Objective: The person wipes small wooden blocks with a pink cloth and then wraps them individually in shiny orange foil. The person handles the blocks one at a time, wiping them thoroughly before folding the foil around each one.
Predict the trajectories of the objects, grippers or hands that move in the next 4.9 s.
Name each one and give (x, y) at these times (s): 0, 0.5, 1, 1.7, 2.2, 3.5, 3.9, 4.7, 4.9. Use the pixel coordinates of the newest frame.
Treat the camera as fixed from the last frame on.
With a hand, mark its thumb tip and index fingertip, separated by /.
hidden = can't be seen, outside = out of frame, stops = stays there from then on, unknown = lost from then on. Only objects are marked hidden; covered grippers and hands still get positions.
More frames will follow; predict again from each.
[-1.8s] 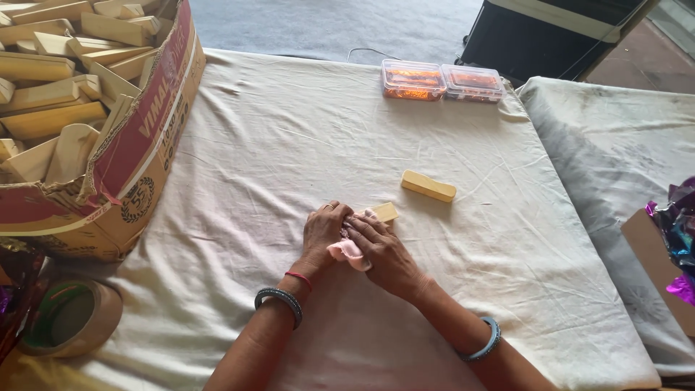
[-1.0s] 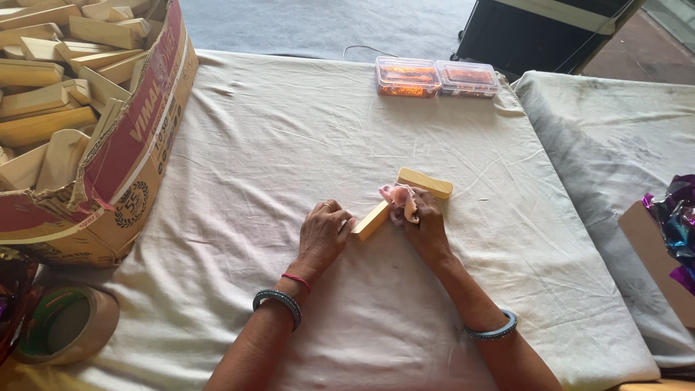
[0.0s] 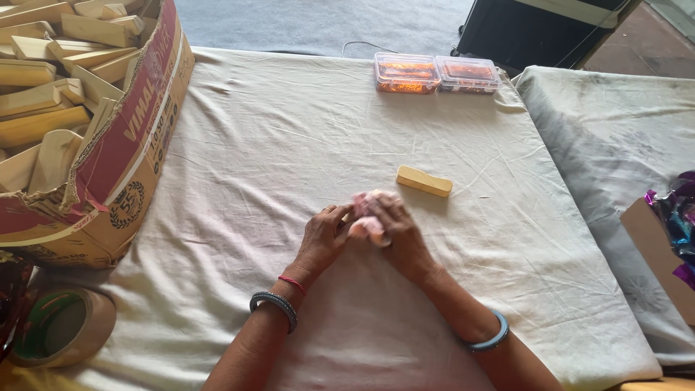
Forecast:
wooden block: (354, 215) (366, 198) (363, 206) (371, 202) (362, 203) (340, 218) (349, 245) (343, 218) (347, 206)
pink cloth: (370, 218) (364, 225) (383, 211) (359, 231) (373, 217) (382, 228) (366, 228) (344, 261) (383, 234)
left hand: (351, 225)/(352, 208) (353, 232)/(347, 215) (350, 230)/(350, 208) (352, 212)/(355, 204) (369, 236)/(365, 202) (325, 194)/(347, 204) (342, 204)/(363, 213) (334, 202)/(351, 210) (336, 201)/(340, 199)
right hand: (370, 225)/(372, 198) (366, 229)/(361, 207) (379, 218)/(380, 192) (359, 243)/(358, 212) (374, 226)/(379, 196) (373, 228)/(378, 220) (359, 235)/(357, 206) (339, 277)/(331, 247) (366, 231)/(373, 209)

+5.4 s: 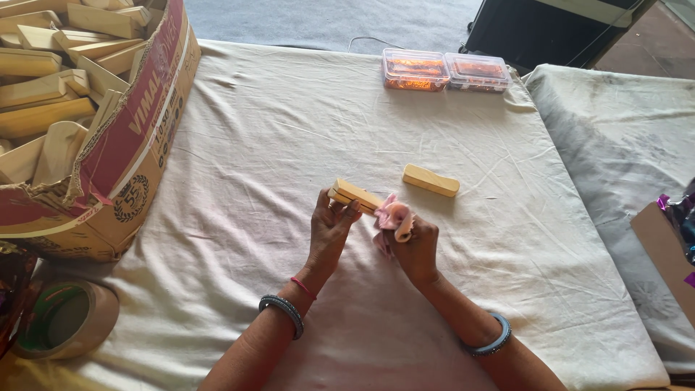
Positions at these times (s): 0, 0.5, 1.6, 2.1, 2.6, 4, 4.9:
wooden block: (357, 198) (344, 199) (376, 217) (354, 233) (343, 211) (355, 227) (358, 211)
pink cloth: (393, 220) (354, 254) (399, 211) (372, 220) (379, 230) (381, 225) (357, 256)
left hand: (357, 202)/(349, 191) (336, 193)/(347, 188) (379, 231)/(383, 212) (352, 199)/(368, 202) (330, 194)/(352, 195) (355, 209)/(363, 218) (341, 200)/(359, 192)
right hand: (387, 221)/(393, 215) (346, 257)/(345, 224) (391, 217)/(394, 212) (371, 228)/(369, 195) (369, 233)/(370, 217) (375, 234)/(372, 217) (351, 261)/(345, 243)

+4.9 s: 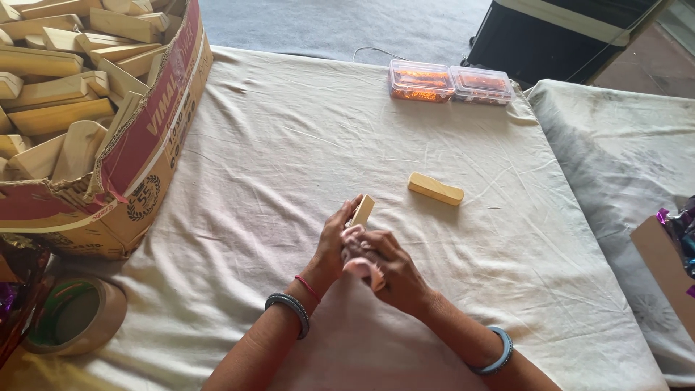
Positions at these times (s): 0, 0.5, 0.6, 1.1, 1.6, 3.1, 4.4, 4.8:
wooden block: (362, 215) (365, 225) (359, 215) (360, 219) (362, 232) (353, 214) (386, 231) (362, 210)
pink cloth: (362, 258) (378, 242) (361, 261) (361, 262) (382, 228) (360, 259) (419, 219) (364, 256)
left hand: (345, 203)/(362, 196) (359, 203)/(377, 213) (346, 199)/(368, 205) (355, 211)/(360, 207) (361, 211)/(375, 215) (340, 202)/(354, 200) (379, 224)/(392, 216) (344, 205)/(360, 198)
right hand: (355, 263)/(350, 246) (371, 246)/(368, 229) (353, 266)/(350, 246) (346, 274)/(351, 245) (371, 236)/(372, 211) (348, 267)/(347, 242) (402, 217)/(401, 204) (356, 261)/(352, 246)

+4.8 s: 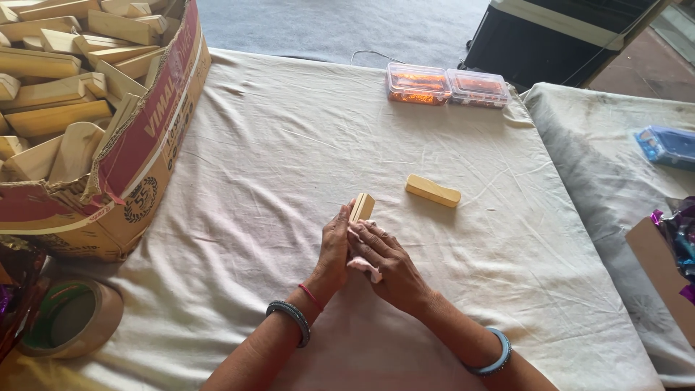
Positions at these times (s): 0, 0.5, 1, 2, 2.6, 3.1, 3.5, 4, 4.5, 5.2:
wooden block: (362, 211) hidden hidden (374, 225) (379, 228) (362, 246) (367, 234) (370, 246) (356, 233) (351, 225)
pink cloth: (364, 256) (402, 224) (385, 233) (408, 219) (422, 209) (387, 233) (382, 246) (405, 224) (387, 239) (388, 244)
left hand: (344, 206)/(360, 198) (367, 213)/(387, 214) (356, 213)/(381, 232) (363, 214)/(378, 210) (367, 217)/(384, 216) (357, 215)/(371, 229) (361, 211)/(375, 225) (369, 220)/(379, 229) (348, 208)/(359, 206) (334, 202)/(347, 195)
right hand: (355, 261)/(351, 246) (391, 234)/(403, 202) (364, 245)/(381, 217) (390, 219)/(404, 206) (404, 207)/(408, 198) (372, 243)/(379, 225) (373, 248)/(370, 234) (395, 228)/(389, 218) (371, 247)/(372, 229) (373, 249)/(373, 242)

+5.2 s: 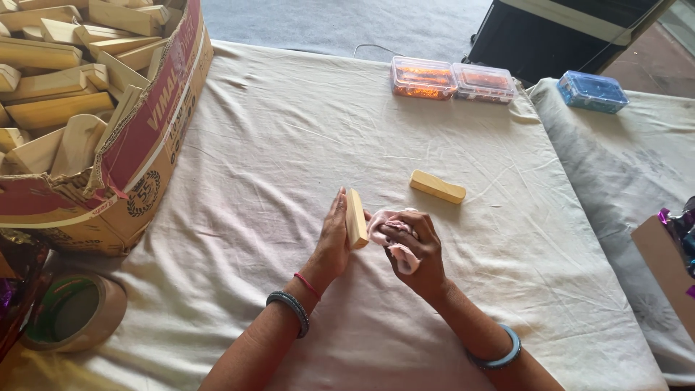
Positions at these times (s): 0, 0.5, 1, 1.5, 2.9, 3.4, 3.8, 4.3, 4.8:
wooden block: (355, 218) (378, 231) (365, 229) (360, 222) (445, 203) (437, 202) stops
pink cloth: (393, 238) (424, 211) (385, 237) (404, 269) (464, 235) (439, 238) stops
left hand: (339, 195)/(352, 188) (388, 226)/(392, 209) (359, 207)/(375, 218) (356, 200)/(366, 209) (371, 303)/(371, 264) (164, 301)/(151, 272) outside (43, 300)/(24, 278) outside
right hand: (378, 242)/(377, 235) (404, 213)/(406, 200) (377, 241)/(379, 231) (375, 264)/(367, 265) (419, 220)/(419, 212) (411, 235)/(407, 218) stops

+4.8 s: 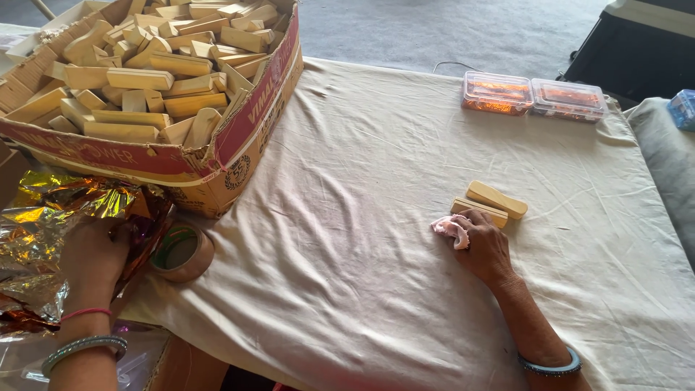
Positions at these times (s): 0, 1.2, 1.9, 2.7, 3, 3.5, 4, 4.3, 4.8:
wooden block: (480, 212) (480, 212) (480, 212) (480, 212) (480, 212) (480, 212) (481, 208) (491, 211) (423, 189)
pink cloth: (453, 228) (547, 202) (580, 231) stops
shiny orange foil sheet: (111, 209) (356, 172) (419, 209) (424, 232) (417, 205) (407, 222) (417, 226) stops
left hand: (127, 224)/(122, 226) (378, 211)/(384, 203) (425, 236)/(429, 230) (387, 198)/(395, 203) (383, 197)/(372, 174) (376, 199)/(379, 194) (424, 254)/(427, 220) stops
right hand: (451, 240)/(450, 221) (528, 200)/(538, 194) (517, 214)/(540, 191) (467, 218)/(465, 214) (463, 222)/(466, 216) (431, 249)/(433, 249) (479, 223)/(490, 201) (488, 225)/(506, 215) (428, 203)/(431, 181)

